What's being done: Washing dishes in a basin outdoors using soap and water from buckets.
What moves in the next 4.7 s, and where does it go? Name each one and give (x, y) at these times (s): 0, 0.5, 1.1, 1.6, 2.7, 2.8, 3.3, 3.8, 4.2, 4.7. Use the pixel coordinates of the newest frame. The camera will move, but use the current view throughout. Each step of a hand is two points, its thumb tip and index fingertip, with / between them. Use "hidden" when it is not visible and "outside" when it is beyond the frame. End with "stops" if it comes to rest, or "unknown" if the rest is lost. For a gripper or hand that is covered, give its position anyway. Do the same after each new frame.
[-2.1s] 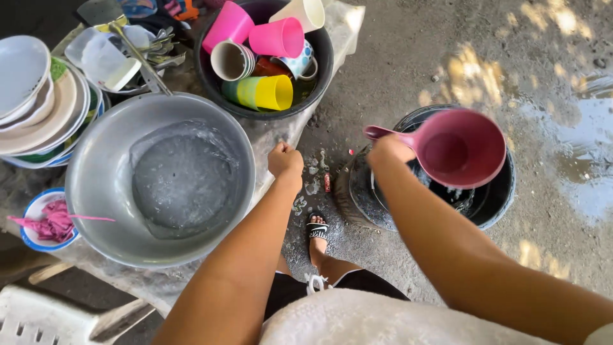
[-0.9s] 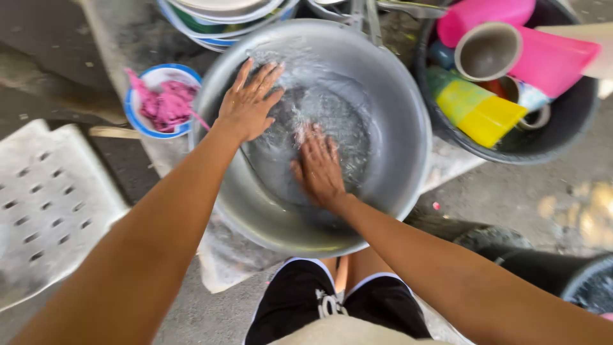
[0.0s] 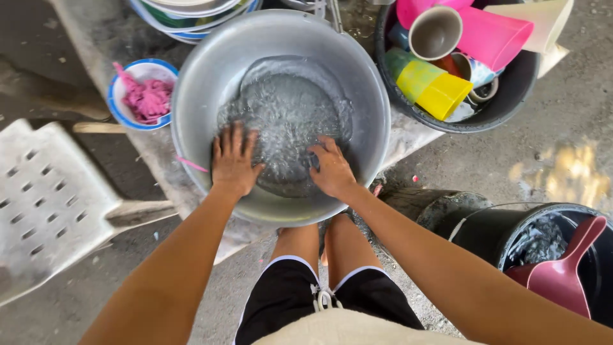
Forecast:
large gray basin: (281, 117) (281, 117) (281, 117) (281, 117) (251, 131) (253, 132) (231, 121) (309, 78) (379, 9) outside
left hand: (272, 159)/(268, 123) (258, 167)/(241, 138) (297, 161)/(295, 124) (269, 178)/(249, 149) (215, 195)/(204, 187) (211, 198)/(202, 187) (172, 207)/(140, 178) (234, 129)/outside unknown
right hand: (311, 168)/(308, 145) (324, 119)/(323, 111) (315, 161)/(308, 168) (298, 84)/(290, 67) (337, 155)/(354, 145) (341, 154)/(355, 148) (352, 138)/(364, 135) (400, 122)/(389, 126) (396, 122)/(379, 125) (405, 120)/(375, 123)

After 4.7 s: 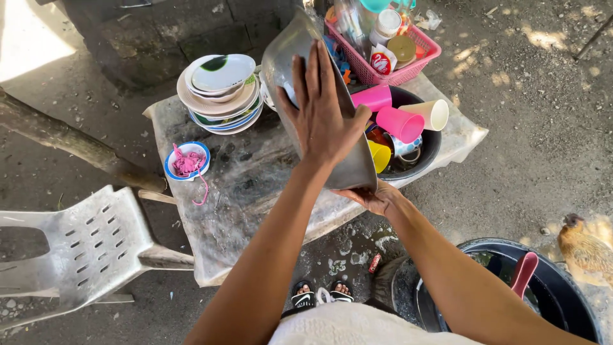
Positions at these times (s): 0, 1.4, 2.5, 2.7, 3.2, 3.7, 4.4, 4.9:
large gray basin: (321, 105) (206, 180) (147, 171) (143, 170) (127, 169) (106, 185) (133, 163) (267, 111)
black basin of cups: (395, 134) (395, 134) (360, 142) (351, 146) (330, 157) (279, 159) (261, 175) (261, 175)
cream plastic tumbler: (427, 115) (427, 115) (404, 126) (395, 133) (374, 152) (323, 153) (313, 156) (313, 156)
left hand: (363, 108)/(317, 45) (217, 240)/(215, 241) (183, 234)/(175, 241) (179, 232)/(171, 238) (164, 234)/(159, 238) (148, 248)/(143, 255) (167, 223)/(166, 224) (229, 152)/(223, 144)
right hand: (354, 173)/(340, 178) (289, 170)/(301, 166) (322, 174)/(323, 165) (314, 178)/(315, 169) (289, 189)/(290, 180) (231, 190)/(241, 183) (253, 131)/(243, 150) (340, 153)/(341, 157)

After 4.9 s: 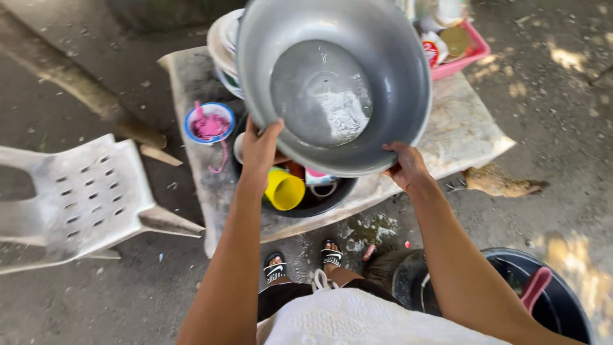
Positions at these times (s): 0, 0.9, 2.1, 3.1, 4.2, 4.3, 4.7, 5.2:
large gray basin: (333, 82) (433, 138) (429, 130) stops
cream plastic tumbler: (362, 143) (362, 143) (351, 151) (290, 144) (273, 145) stops
pink mesh scrubber: (209, 126) (209, 126) (209, 126) (209, 126) (236, 143) (235, 144) (234, 143) (221, 123)
left hand: (279, 123)/(266, 109) (344, 140)/(346, 134) (269, 160)/(265, 151) (223, 162)/(222, 163) (234, 153)/(230, 137) (234, 151)/(232, 139) (236, 158)/(222, 136) (228, 127)/(214, 117)
right hand: (387, 143)/(384, 146) (422, 185)/(413, 186) (362, 165)/(346, 142) (284, 144)/(279, 135) (254, 138)/(251, 137) (254, 137)/(250, 138) (258, 139)/(255, 139) (259, 133)/(254, 134)

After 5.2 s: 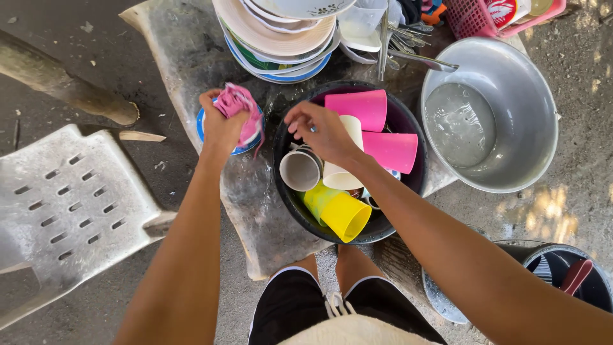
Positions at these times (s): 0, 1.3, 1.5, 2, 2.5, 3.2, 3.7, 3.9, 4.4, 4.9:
pink mesh scrubber: (240, 109) (330, 119) (326, 122) (355, 110) (353, 93) (353, 115) (342, 87) (377, 88) (339, 73) (361, 98)
left hand: (245, 110)/(221, 95) (303, 97)/(317, 94) (285, 100)/(300, 108) (349, 100)/(336, 82) (400, 93)/(363, 90) (338, 74)/(319, 75) (371, 94)/(352, 98) (411, 97)/(393, 89) (355, 74)/(328, 63) (349, 64)/(319, 73)
right hand: (298, 128)/(291, 128) (371, 119)/(376, 95) (379, 110)/(378, 101) (371, 91)/(347, 92) (383, 86)/(357, 75) (357, 108)/(340, 106) (355, 98)/(335, 98) (383, 79)/(359, 77) (377, 99)/(361, 80) (367, 89)/(353, 70)

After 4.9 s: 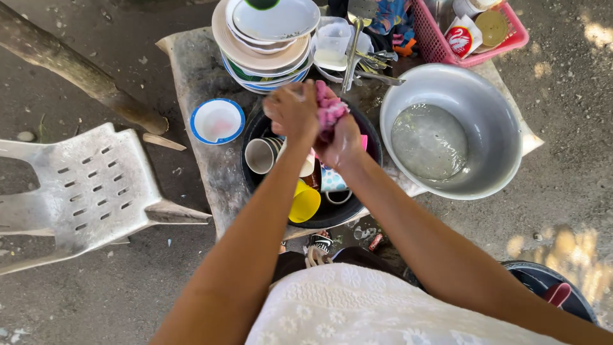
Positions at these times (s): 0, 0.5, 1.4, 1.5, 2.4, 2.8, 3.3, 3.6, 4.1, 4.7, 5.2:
pink mesh scrubber: (329, 109) (302, 98) (299, 99) (317, 105) (302, 113) (291, 84) (291, 92) (324, 90) (317, 86) (290, 102) (211, 147)
left hand: (312, 81)/(294, 91) (313, 86)/(313, 105) (304, 102)/(310, 95) (319, 103)/(318, 94) (291, 94)/(281, 82) (301, 85)/(293, 76) (285, 94)/(267, 79) (314, 94)/(316, 79) (322, 85)/(314, 78) (294, 101)/(285, 100) (185, 140)/(200, 131)
right hand: (329, 101)/(315, 86) (324, 108)/(305, 112) (313, 98)/(297, 90) (332, 93)/(325, 82) (313, 114)/(304, 101) (313, 106)/(307, 88) (303, 111)/(293, 88) (339, 90)/(325, 79) (334, 93)/(314, 95) (312, 107)/(298, 103) (259, 109)/(258, 126)

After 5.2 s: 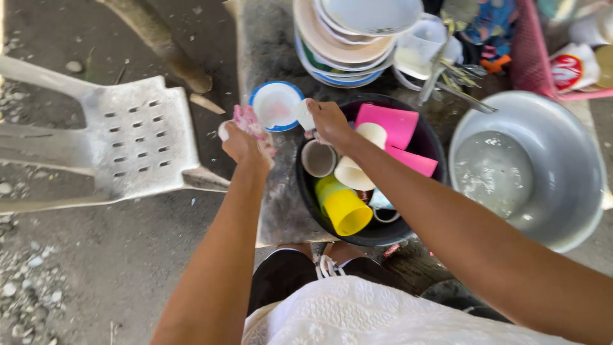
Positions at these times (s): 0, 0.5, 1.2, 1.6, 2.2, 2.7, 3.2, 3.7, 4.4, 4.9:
cream plastic tumbler: (361, 158) (361, 158) (397, 164) (414, 185) (427, 189) (386, 143) (390, 142) (396, 142) (407, 132) (388, 150)
pink mesh scrubber: (252, 130) (334, 109) (421, 161) (412, 120) (408, 110) (386, 135) (394, 141) (388, 139) (385, 146) (382, 151)
white soap bar: (306, 115) (275, 112) stops
left hand: (227, 119)/(244, 112) (305, 101)/(321, 113) (380, 143)/(373, 143) (366, 135)/(379, 140) (371, 126)/(381, 129) (352, 106)/(354, 101) (361, 110)/(356, 101) (341, 95)/(358, 94) (348, 92)/(369, 98) (325, 87)/(347, 101)
right hand: (310, 99)/(304, 117) (327, 115)/(332, 109) (442, 150)/(425, 140) (396, 111)/(393, 108) (394, 115)/(396, 103) (375, 132)/(379, 128) (390, 125)/(388, 137) (360, 130)/(370, 115) (354, 111)/(360, 116) (361, 172)/(359, 140)

